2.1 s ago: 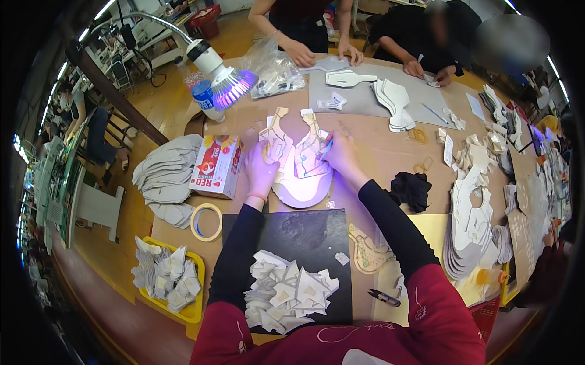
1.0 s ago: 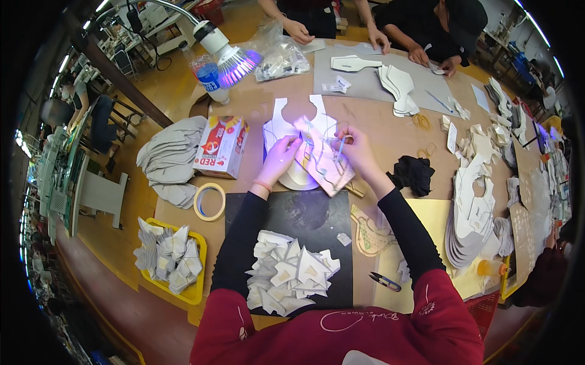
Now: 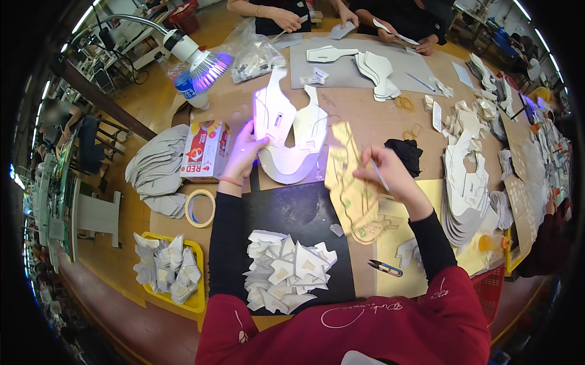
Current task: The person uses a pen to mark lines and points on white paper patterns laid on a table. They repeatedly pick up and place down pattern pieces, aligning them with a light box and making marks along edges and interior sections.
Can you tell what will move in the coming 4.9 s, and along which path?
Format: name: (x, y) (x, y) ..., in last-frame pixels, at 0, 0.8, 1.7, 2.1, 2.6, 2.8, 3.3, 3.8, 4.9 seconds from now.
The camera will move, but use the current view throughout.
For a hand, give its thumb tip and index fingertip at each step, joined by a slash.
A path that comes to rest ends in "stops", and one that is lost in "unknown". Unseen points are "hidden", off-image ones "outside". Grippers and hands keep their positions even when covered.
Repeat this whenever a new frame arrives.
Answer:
blue marking pen: (379, 175) hidden hidden hidden (337, 200) (370, 211) (388, 226) (403, 223) (402, 236)
tan side stencil with rectangular window: (350, 182) (360, 224) (360, 224) (360, 224) (360, 224) (353, 216) (357, 217) (345, 223) (345, 223)
white U-shaped shoe upper: (291, 153) (408, 159) (400, 175) stops
white U-shaped shoe upper: (469, 192) (469, 192) (476, 185) (377, 125) (287, 160) (289, 158) (284, 159) (284, 158) (279, 157)
left hand: (270, 139)/(266, 121) (275, 138)/(280, 121) (274, 146)/(281, 130) (261, 139)/(273, 135) (265, 161)/(255, 145) (264, 160)/(248, 140) (261, 159)/(255, 147) (248, 149)/(249, 148) (246, 148)/(248, 146)
right hand: (353, 175)/(364, 168) (417, 154)/(412, 144) (484, 195)/(479, 197) (383, 142)/(380, 135) (322, 200)/(317, 179) (355, 197)/(353, 178) (375, 216)/(378, 190) (388, 232)/(387, 205) (386, 235)/(385, 218)

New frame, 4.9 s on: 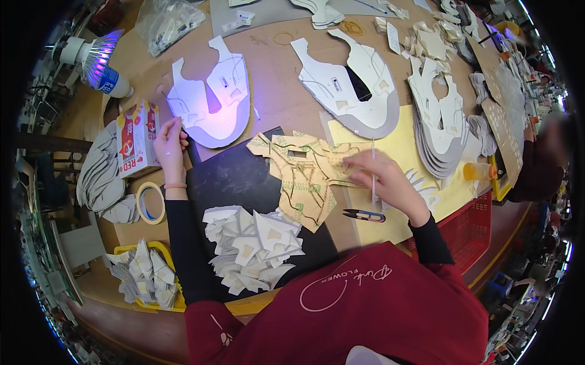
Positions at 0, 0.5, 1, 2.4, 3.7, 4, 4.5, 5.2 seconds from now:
blue marking pen: (374, 175) (375, 168) (279, 82) (258, 69) (254, 74) (258, 54) (247, 107) (253, 93)
tan perforated toe stencil: (347, 164) (341, 146) (235, 89) (228, 99) (220, 107) (207, 100) (225, 130) (232, 132)
white U-shaped shoe upper: (216, 119) (219, 120) (227, 116) (230, 128) (221, 121) stops
left hand: (177, 121)/(180, 118) (182, 122)/(184, 118) (190, 126)/(179, 116) (182, 128)/(177, 117) (196, 125)/(184, 112) (203, 127)/(192, 117) (182, 123)/(178, 120) (223, 138)/(210, 131)
right hand: (355, 178)/(349, 159) (364, 162)/(360, 144) (257, 84)/(251, 73) (238, 72)/(234, 68) (232, 76)/(230, 73) (216, 68)/(205, 62) (231, 116)/(225, 114) (249, 110)/(239, 103)

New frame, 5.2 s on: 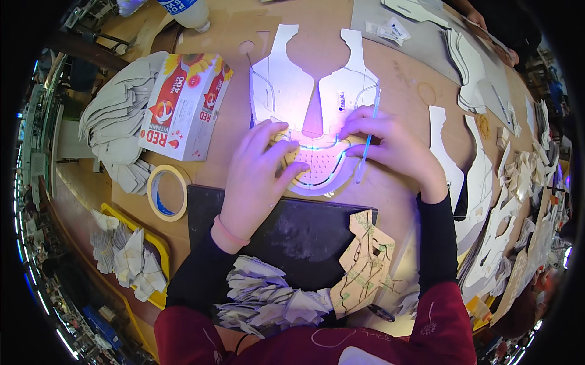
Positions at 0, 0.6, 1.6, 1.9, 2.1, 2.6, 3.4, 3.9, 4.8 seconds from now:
blue marking pen: (368, 139) (372, 139) (374, 138) (374, 138) (373, 138) (373, 137) (327, 134) (318, 135) (359, 115)
left hand: (302, 168)/(290, 147) (309, 182)/(291, 147) unknown
right hand: (351, 155)/(346, 139) (354, 155)/(349, 139) (356, 154)/(367, 142) (356, 154)/(369, 142) (355, 153)/(369, 141) (355, 152)/(366, 139) (309, 130)/(302, 129) (299, 138)/(296, 132) (331, 131)/(329, 137)

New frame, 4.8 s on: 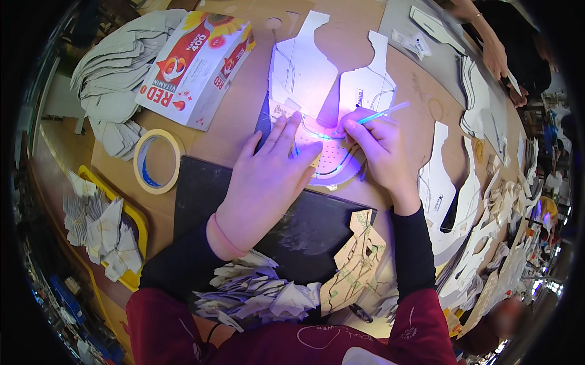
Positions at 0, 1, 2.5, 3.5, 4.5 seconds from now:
blue marking pen: (375, 116) (380, 134) hidden (392, 253) (386, 170)
tan perforated toe stencil: (327, 155) (306, 87) (301, 65) (288, 49) (277, 47)
white U-shaped shoe upper: (324, 141) (318, 132) (456, 244) stops
white U-shaped shoe upper: (468, 269) (468, 269) (471, 275) (353, 187) (330, 145)
left hand: (307, 169)/(313, 147) (271, 97)/(265, 90) (258, 75)/(264, 67) (241, 75)/(246, 62) (230, 73)/(237, 61)
right hand: (345, 126)/(340, 131) (373, 118)/(381, 108) (468, 298)/(466, 294) (373, 210)/(374, 193) (361, 167)/(375, 131)

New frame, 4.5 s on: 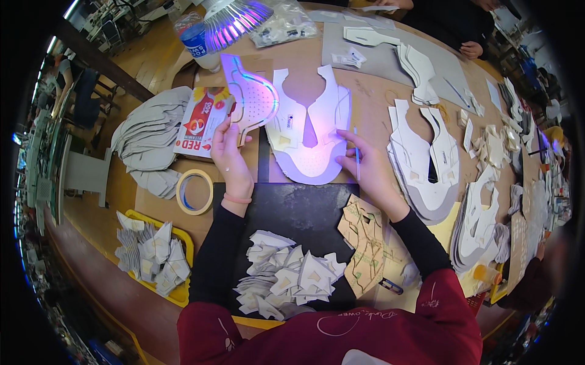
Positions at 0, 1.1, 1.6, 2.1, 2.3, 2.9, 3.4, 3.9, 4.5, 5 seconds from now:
blue marking pen: (357, 157) (393, 216) (399, 223) (441, 211) (445, 206) (374, 223) (465, 228) (399, 137) (345, 86) (363, 107)
tan side stencil with rectangular window: (364, 245) (367, 247) (370, 253) (400, 205) (404, 203) (393, 215) stops
tan slotted side stencil: hidden hidden hidden (371, 264) (371, 264) (370, 270) (415, 229) (353, 128) (333, 114) (332, 112)
tan perforated toe stencil: (253, 100) (319, 237) stops
left hand: (231, 124)/(233, 116) (304, 177)/(313, 174) (302, 167)/(306, 163) (299, 165)/(304, 162) (299, 166)/(303, 162) (300, 165)/(305, 161) (304, 167)/(310, 163) (331, 151)/(345, 132) (311, 140)/(311, 126) (320, 148)/(313, 125)
right hand: (337, 161)/(339, 133) (374, 220)/(375, 193) (382, 218)/(380, 202) (424, 193)/(426, 179) (430, 187)/(432, 173) (359, 240)/(361, 206) (439, 222)/(441, 199) (385, 69)/(366, 47) (334, 86)/(343, 72) (347, 111)/(348, 95)

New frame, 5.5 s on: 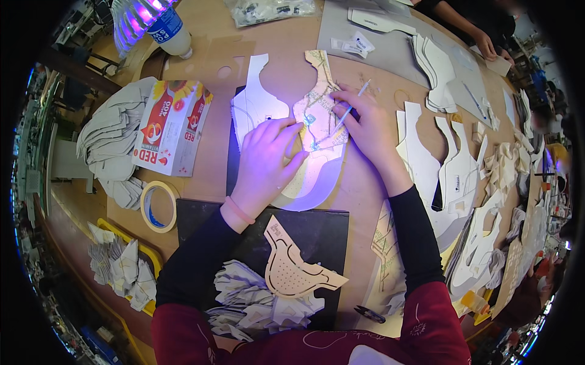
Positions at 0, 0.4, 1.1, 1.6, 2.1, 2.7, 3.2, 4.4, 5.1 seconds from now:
blue marking pen: (350, 108) (355, 112) (354, 110) (354, 111) (367, 88) (333, 79) (324, 92) (333, 135) (335, 119)
left hand: (304, 155)/(299, 128) (305, 156)/(299, 130) (305, 154)/(298, 132) (301, 150)/(299, 127) (304, 148)/(303, 126) (308, 148)/(303, 125) (307, 146)/(302, 125) stops
right hand: (336, 109)/(336, 93) (340, 114)/(339, 96) (339, 114)/(338, 100) (339, 114)/(339, 99) (363, 91)/(360, 80) (321, 91)/(318, 88) (311, 105)/(312, 106) (321, 142)/(319, 136) (322, 132)/(320, 132)

